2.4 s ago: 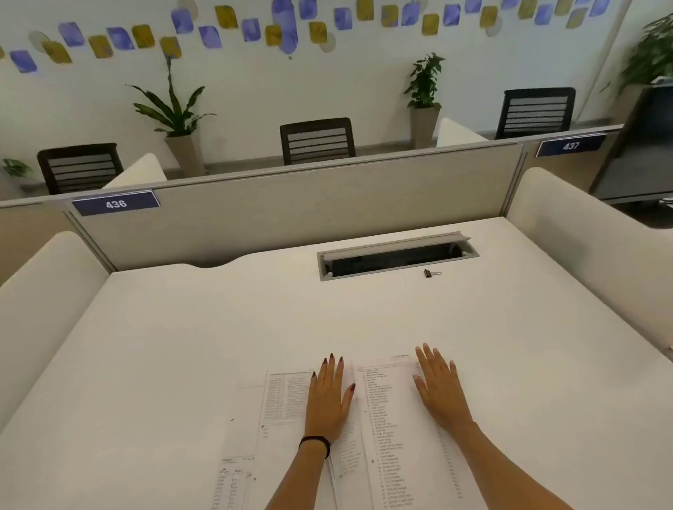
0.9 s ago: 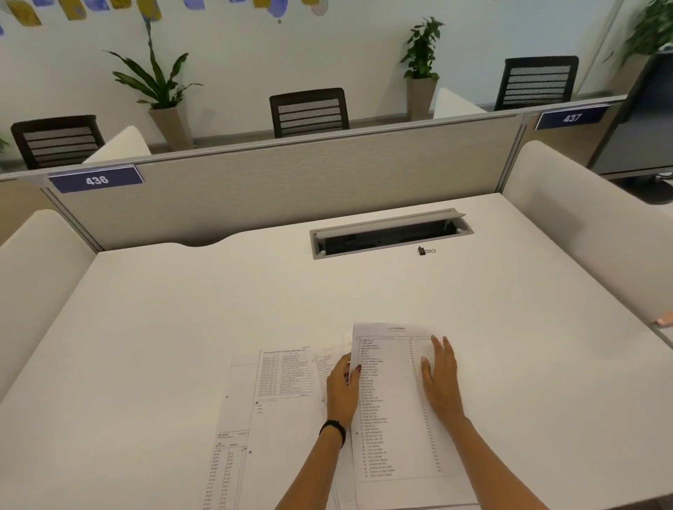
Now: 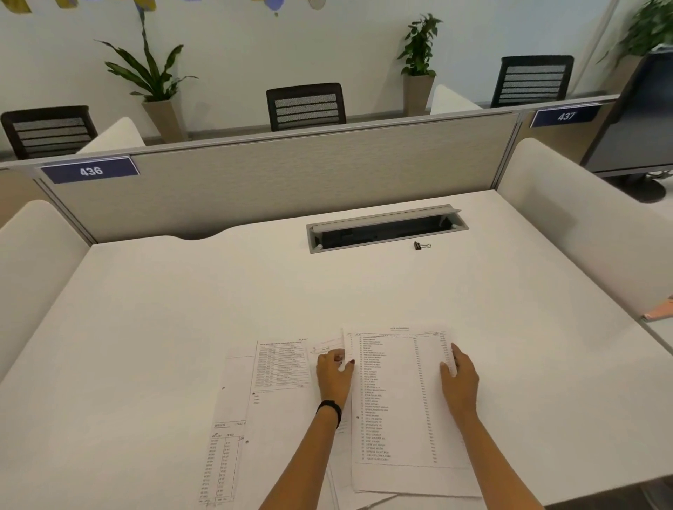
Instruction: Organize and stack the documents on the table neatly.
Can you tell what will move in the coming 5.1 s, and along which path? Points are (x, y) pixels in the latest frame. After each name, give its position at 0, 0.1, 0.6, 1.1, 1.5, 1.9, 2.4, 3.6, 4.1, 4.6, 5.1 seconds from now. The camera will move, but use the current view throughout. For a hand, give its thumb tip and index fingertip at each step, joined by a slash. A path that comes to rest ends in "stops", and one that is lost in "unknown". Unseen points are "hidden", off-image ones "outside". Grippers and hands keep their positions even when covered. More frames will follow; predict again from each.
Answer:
printed paper stack with long list: (404, 405) (403, 405) (396, 392) (398, 405) (399, 405) (392, 410) (383, 413) (378, 323) (381, 327) (371, 333) (372, 329)
printed sheets with text columns: (340, 442) (340, 442) (340, 442) (340, 442) (324, 424) (318, 424) (311, 431) hidden hidden hidden hidden
left hand: (353, 363)/(347, 353) (355, 360)/(347, 349) (346, 354)/(338, 338) (322, 366)/(312, 352) (311, 367)/(300, 357) (316, 364)/(314, 356) (319, 365)/(326, 355) (340, 297)/(325, 281) (347, 309)/(339, 296) (329, 295)/(324, 292) (299, 268)/(310, 269)
right hand: (445, 365)/(454, 348) (443, 366)/(453, 349) (436, 356)/(440, 345) (428, 364)/(427, 355) (429, 366)/(426, 362) (423, 374)/(424, 361) (416, 376)/(415, 361) (415, 309)/(419, 297) (409, 319)/(415, 306) (397, 322)/(402, 307) (396, 326)/(400, 310)

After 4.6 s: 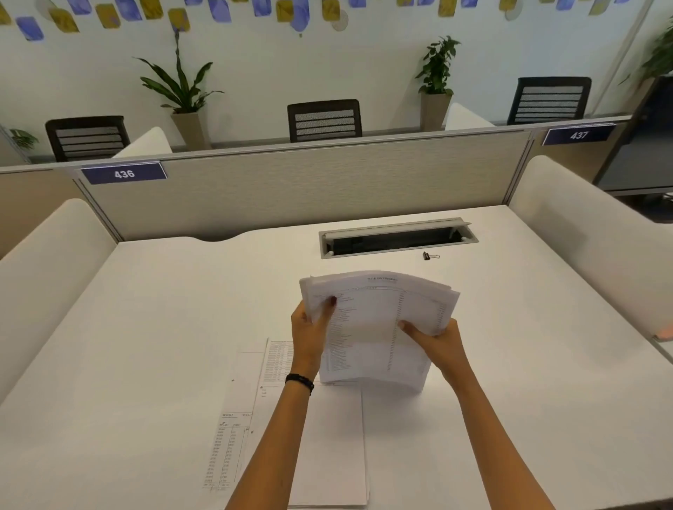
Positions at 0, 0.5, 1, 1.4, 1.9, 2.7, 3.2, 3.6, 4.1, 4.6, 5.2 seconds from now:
printed paper stack with long list: (374, 330) (376, 326) (375, 327) (372, 355) (372, 395) (351, 407) (333, 411) (337, 395) (346, 326) stops
printed sheets with small table: (313, 421) (313, 421) (313, 421) (313, 421) (299, 420) (291, 419) (287, 413) hidden hidden hidden hidden
left hand: (337, 292)/(332, 290) (310, 266)/(320, 267) (319, 302)/(329, 300) (318, 308)/(314, 298) (282, 373)/(269, 361) (288, 379)/(269, 368) (295, 365)/(286, 357) (297, 356)/(287, 343) (296, 304)/(285, 295) (300, 296)/(299, 288) (297, 312)/(296, 302)
right hand: (400, 322)/(406, 309) (399, 326)/(405, 312) (397, 319)/(400, 314) (397, 321)/(397, 318) (393, 358)/(398, 346) (379, 377)/(395, 351) (363, 384)/(380, 354) (369, 371)/(385, 348) (389, 317)/(392, 309) (378, 314)/(381, 310) (374, 321)/(384, 336)

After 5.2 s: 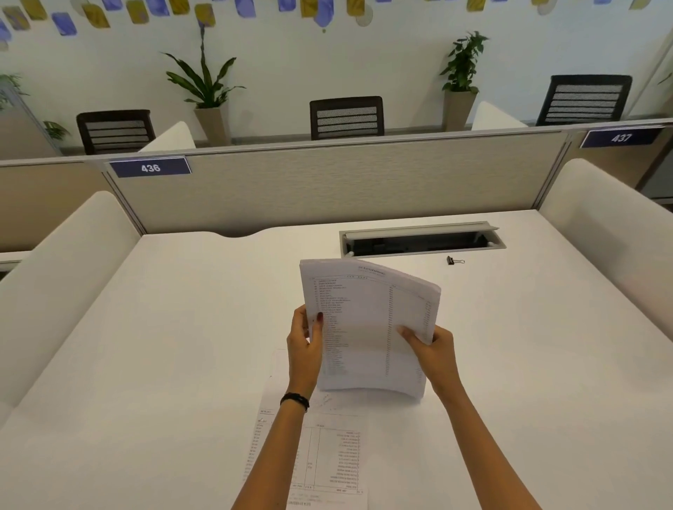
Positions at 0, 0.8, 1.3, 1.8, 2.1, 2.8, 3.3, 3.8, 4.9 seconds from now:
printed paper stack with long list: (369, 329) (374, 392) (380, 410) (383, 407) (384, 396) (355, 402) (351, 406) (356, 354) (363, 324)
printed sheets with number tables: (310, 436) (310, 436) (310, 436) (303, 425) (307, 412) (304, 411) hidden hidden hidden
left hand: (320, 315)/(319, 305) (325, 358)/(319, 342) (308, 378)/(310, 365) (308, 378)/(287, 357) (310, 368)/(285, 352) (307, 355)/(294, 351) (317, 359)/(312, 352) (317, 317)/(310, 308) (326, 309)/(314, 298)
right hand: (400, 328)/(409, 345) (404, 360)/(403, 354) (411, 378)/(416, 364) (427, 377)/(432, 355) (429, 374)/(433, 352) (390, 390)/(394, 363) (385, 389)/(390, 359) (396, 344)/(398, 332) (392, 326)/(394, 327)

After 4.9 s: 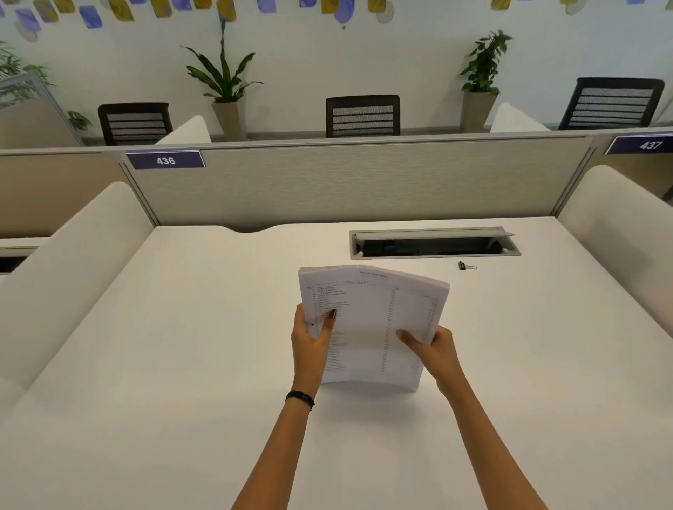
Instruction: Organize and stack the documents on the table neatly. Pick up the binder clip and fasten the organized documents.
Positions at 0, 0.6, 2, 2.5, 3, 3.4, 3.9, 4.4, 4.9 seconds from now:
printed paper stack with long list: (369, 328) (366, 326) (365, 314) (359, 339) (332, 372) (329, 376) stops
left hand: (332, 311)/(320, 299) (313, 281)/(313, 274) (317, 308)/(315, 300) (308, 309)/(310, 305) (291, 343)/(290, 341) (294, 343)/(278, 332) (392, 301)/(389, 282) (397, 301)/(392, 284) (402, 303)/(398, 287)
right hand: (398, 331)/(401, 332) (392, 331)/(397, 329) (389, 315)/(394, 326) (380, 322)/(384, 316) (364, 344)/(368, 335) (389, 340)/(387, 336) (456, 290)/(457, 281) (466, 270)/(464, 259) (456, 276)/(457, 272)

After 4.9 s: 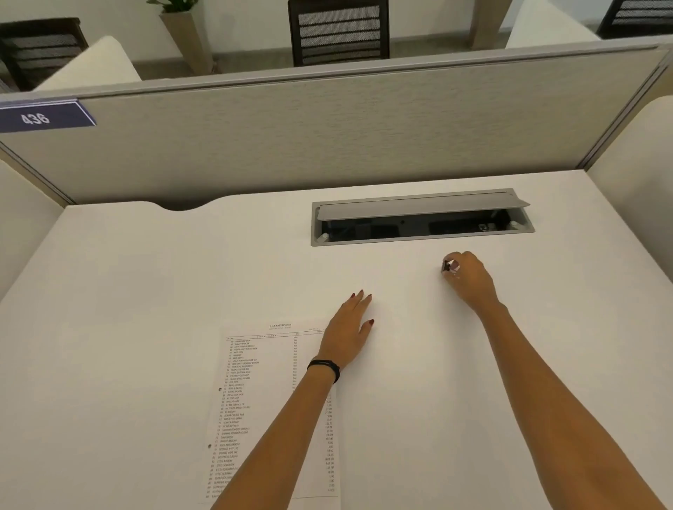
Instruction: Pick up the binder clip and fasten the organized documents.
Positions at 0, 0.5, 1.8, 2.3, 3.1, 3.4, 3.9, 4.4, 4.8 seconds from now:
black binder clip: (449, 266) (390, 326) (347, 390) (316, 405) (313, 398) (313, 396) (301, 401) (300, 396) (290, 385)
left hand: (370, 317)/(367, 292) (380, 336)/(387, 316) (326, 398)/(336, 385) (302, 398)/(302, 399) (317, 409)/(308, 385) (314, 409)/(300, 361) (292, 383)/(306, 375) (307, 397)/(312, 370) (299, 383)/(302, 375)
right hand: (445, 271)/(447, 264) (390, 318)/(388, 315) (358, 374)/(353, 368) (329, 391)/(320, 390) (325, 382)/(313, 389) (321, 382)/(313, 388) (307, 390)/(300, 392) (306, 386)/(297, 388) (302, 380)/(290, 386)

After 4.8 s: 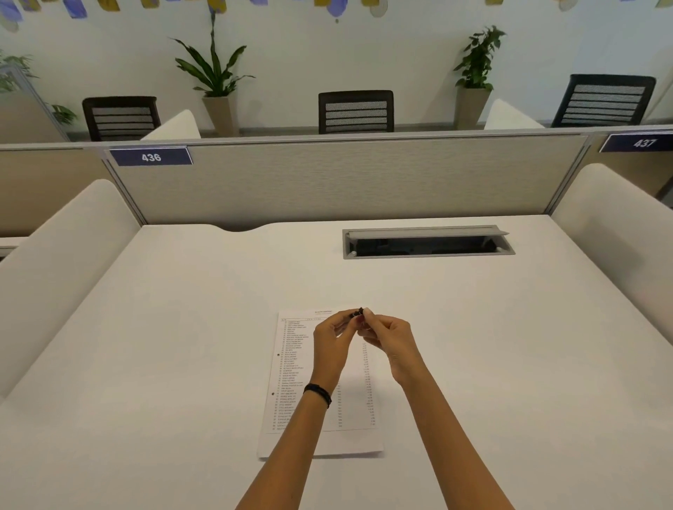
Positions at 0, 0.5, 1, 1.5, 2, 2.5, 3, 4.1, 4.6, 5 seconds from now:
printed paper stack with long list: (321, 380) (321, 380) (321, 380) (321, 380) (321, 380) (323, 377) (326, 379) (323, 367) stops
black binder clip: (357, 313) (349, 304) (332, 304) (309, 315) (312, 323) (311, 317) (313, 319) (309, 291) stops
left hand: (361, 317)/(365, 308) (348, 307)/(352, 302) (327, 305)/(331, 300) (285, 317)/(272, 316) (285, 315)/(280, 318) (284, 309)/(285, 315) (292, 315)/(280, 316) (293, 296)/(296, 297) (298, 290)/(302, 290) (300, 290)/(303, 291)
right hand: (365, 311)/(355, 319) (352, 313)/(353, 305) (335, 310)/(337, 303) (312, 320)/(314, 314) (316, 330)/(317, 322) (315, 324)/(317, 316) (315, 324)/(319, 318) (313, 289)/(315, 287) (313, 287)/(314, 283) (315, 289)/(315, 281)

